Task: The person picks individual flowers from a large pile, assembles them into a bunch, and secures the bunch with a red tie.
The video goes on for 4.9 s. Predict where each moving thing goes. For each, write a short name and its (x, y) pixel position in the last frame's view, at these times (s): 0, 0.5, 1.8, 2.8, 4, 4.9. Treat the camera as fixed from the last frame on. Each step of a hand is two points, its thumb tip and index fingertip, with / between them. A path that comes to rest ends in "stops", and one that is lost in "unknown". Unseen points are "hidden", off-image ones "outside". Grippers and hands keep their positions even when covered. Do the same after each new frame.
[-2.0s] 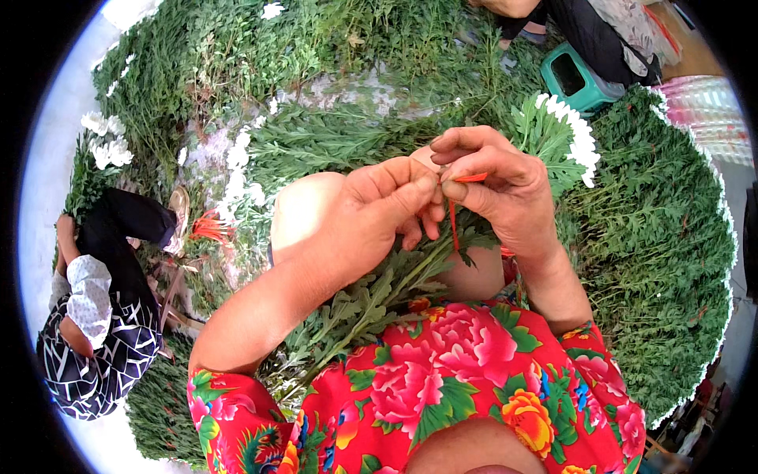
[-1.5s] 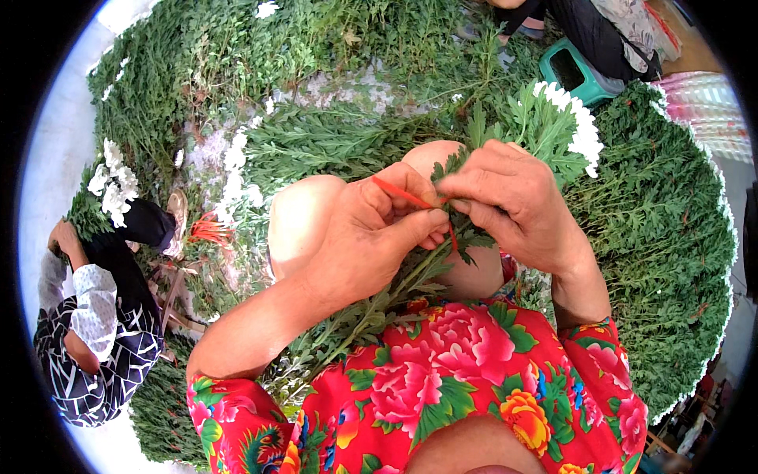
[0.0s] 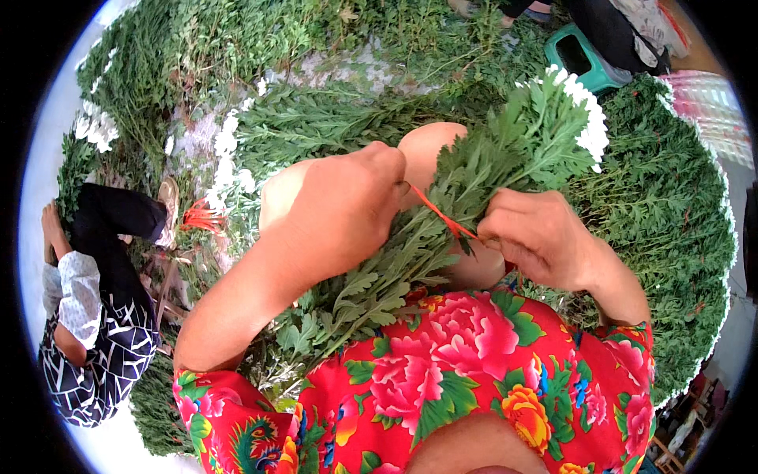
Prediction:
bunch of white chrysanthemums: (450, 211) (468, 213) (464, 219) (543, 129) hidden hidden
red tie: (450, 224) (472, 201) (447, 219) (504, 130) hidden hidden
left hand: (396, 186)/(393, 184) (455, 225)/(461, 213) (421, 199)/(424, 196) (500, 201)/(525, 130) (263, 171)/(258, 167) (313, 323)/(319, 325)
right hand: (503, 248)/(497, 236) (490, 224)/(489, 217) (459, 188)/(441, 174) (435, 285)/(423, 249) (640, 218)/(651, 221) (372, 138)/(365, 124)

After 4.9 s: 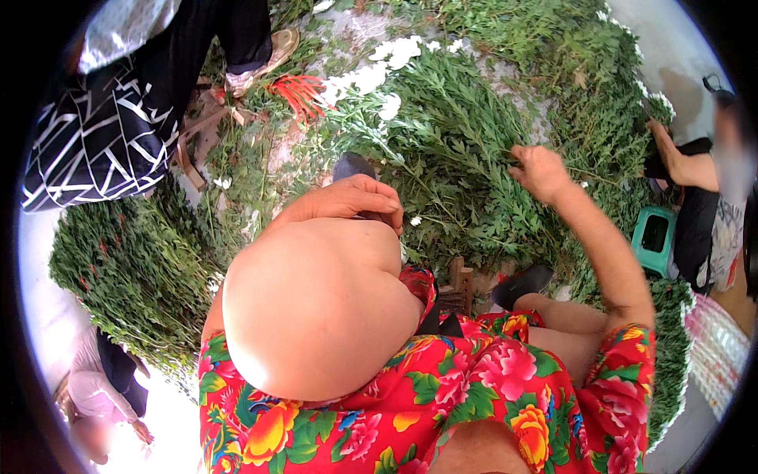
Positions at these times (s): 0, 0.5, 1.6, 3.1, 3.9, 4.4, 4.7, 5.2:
bunch of white chrysanthemums: hidden hidden (413, 158) (400, 149) (392, 158) (364, 163) (368, 165) (382, 156)
left hand: (361, 289)/(361, 294) (417, 198)/(420, 202) (381, 120)/(402, 115) (387, 135)/(396, 127) (372, 126)/(384, 125) (325, 128)/(335, 121) (330, 127)/(341, 122) (368, 121)/(382, 117)
right hand: (519, 172)/(522, 157) (498, 159)/(509, 143) (493, 159)/(496, 144) (458, 168)/(451, 150) (430, 171)/(423, 158) (471, 147)/(473, 132) (471, 144)/(470, 125) (508, 111)/(512, 96)

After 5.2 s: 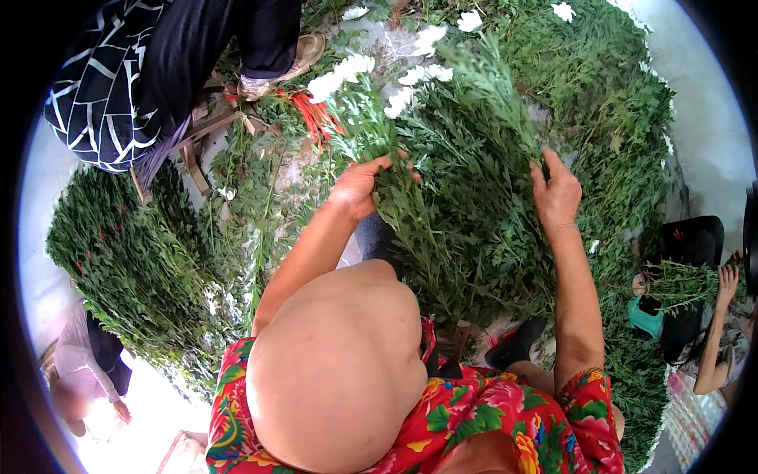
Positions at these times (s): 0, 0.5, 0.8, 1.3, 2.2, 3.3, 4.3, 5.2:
bunch of white chrysanthemums: (399, 196) (408, 194) (412, 190) (401, 199) (410, 194) (392, 214) (396, 210) (400, 192)
left hand: (389, 157)/(404, 153) (397, 151)/(414, 150) (391, 153)/(409, 152) (389, 164)/(402, 165) (368, 144)/(413, 150) (368, 180)/(385, 178) (373, 177)/(389, 176) (385, 159)/(411, 160)
right hand: (536, 166)/(543, 150) (488, 210)/(485, 189) (464, 229)/(460, 209) (451, 231)/(445, 215) (494, 207)/(488, 178) (497, 181)/(501, 172) (534, 155)/(542, 136) (432, 218)/(431, 196)

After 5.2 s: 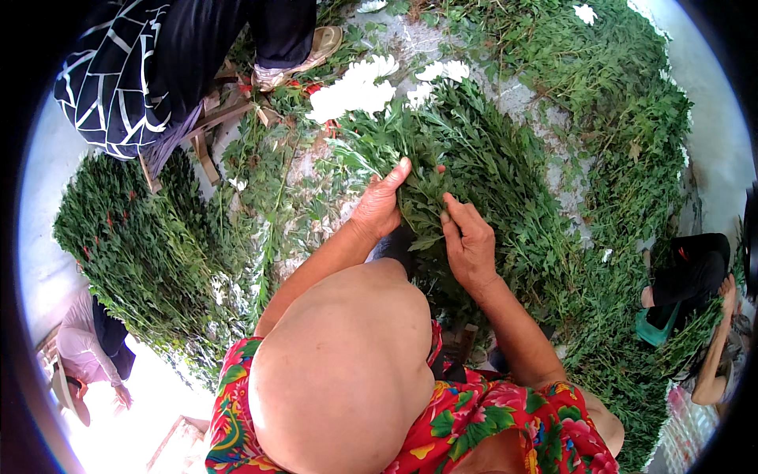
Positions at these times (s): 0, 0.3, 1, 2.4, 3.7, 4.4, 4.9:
bunch of white chrysanthemums: (415, 190) (416, 190) (411, 185) (402, 210) (413, 203) (419, 187) (409, 202)
left hand: (400, 156)/(427, 157) (399, 159)/(421, 160) (398, 159)/(427, 159) (389, 177)/(408, 180) (404, 173)/(419, 176) (411, 169)/(426, 172) (395, 174)/(414, 180)
right hand: (447, 218)/(446, 195) (457, 209)/(457, 185) (442, 220)/(437, 187) (537, 170)/(544, 155) (524, 170)/(528, 157) (457, 227)/(446, 202) (515, 166)/(523, 153)

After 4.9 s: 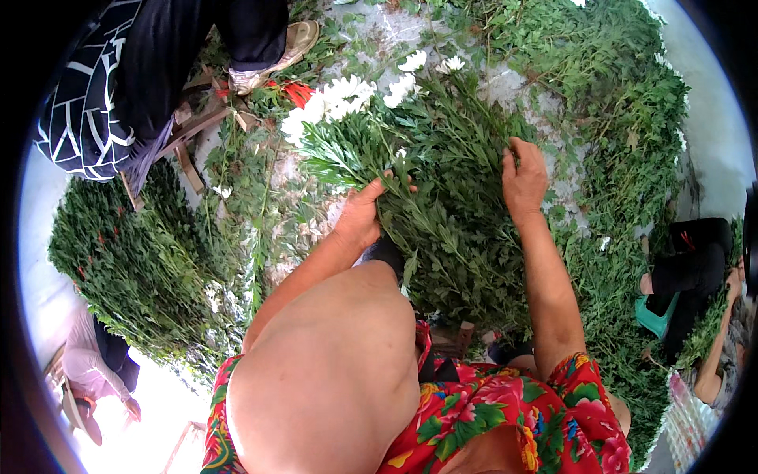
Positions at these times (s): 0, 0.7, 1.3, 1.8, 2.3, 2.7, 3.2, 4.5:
bunch of white chrysanthemums: (397, 199) (398, 199) (407, 192) (410, 122) hidden (665, 368) (616, 385) (598, 355)
left hand: (380, 172)/(400, 176) (380, 175)/(400, 176) (396, 175)/(415, 171) (451, 137)/(455, 123) unknown
right hand: (506, 155)/(514, 142) (510, 170)/(513, 149) (442, 223)/(429, 198) (523, 210)/(523, 188) (713, 243)/(741, 219) unknown

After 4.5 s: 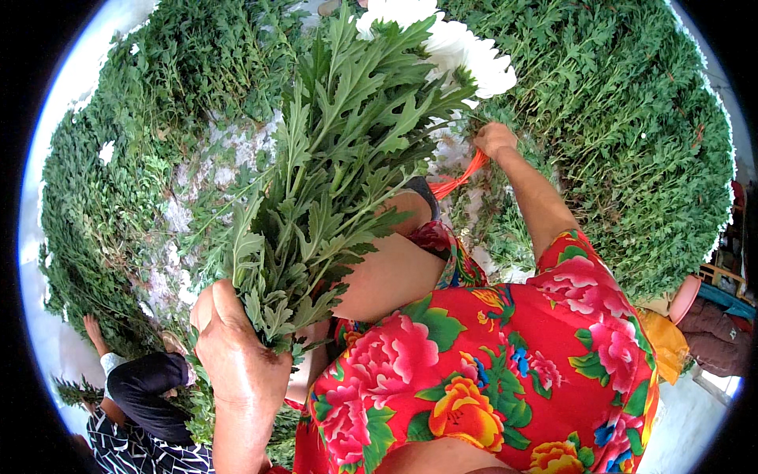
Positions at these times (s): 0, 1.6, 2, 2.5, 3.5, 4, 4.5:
bunch of white chrysanthemums: (326, 201) (321, 205) (315, 197) (325, 275) (341, 304) (330, 326) (337, 316)
red tie: hidden (488, 152) (524, 113) (251, 273) hidden hidden hidden
left hand: (266, 337)/(235, 293) (270, 334)/(236, 298) (273, 323)/(240, 295) (327, 364)/(318, 313) (326, 241)/(310, 227) (286, 282)/(294, 287) (286, 247)/(283, 252)
right hand: (475, 139)/(481, 138) (505, 130)/(504, 131) (570, 79)/(567, 79) (406, 272)/(376, 255) (225, 185)/(228, 182) (236, 156)/(236, 157) (255, 169)/(248, 161)

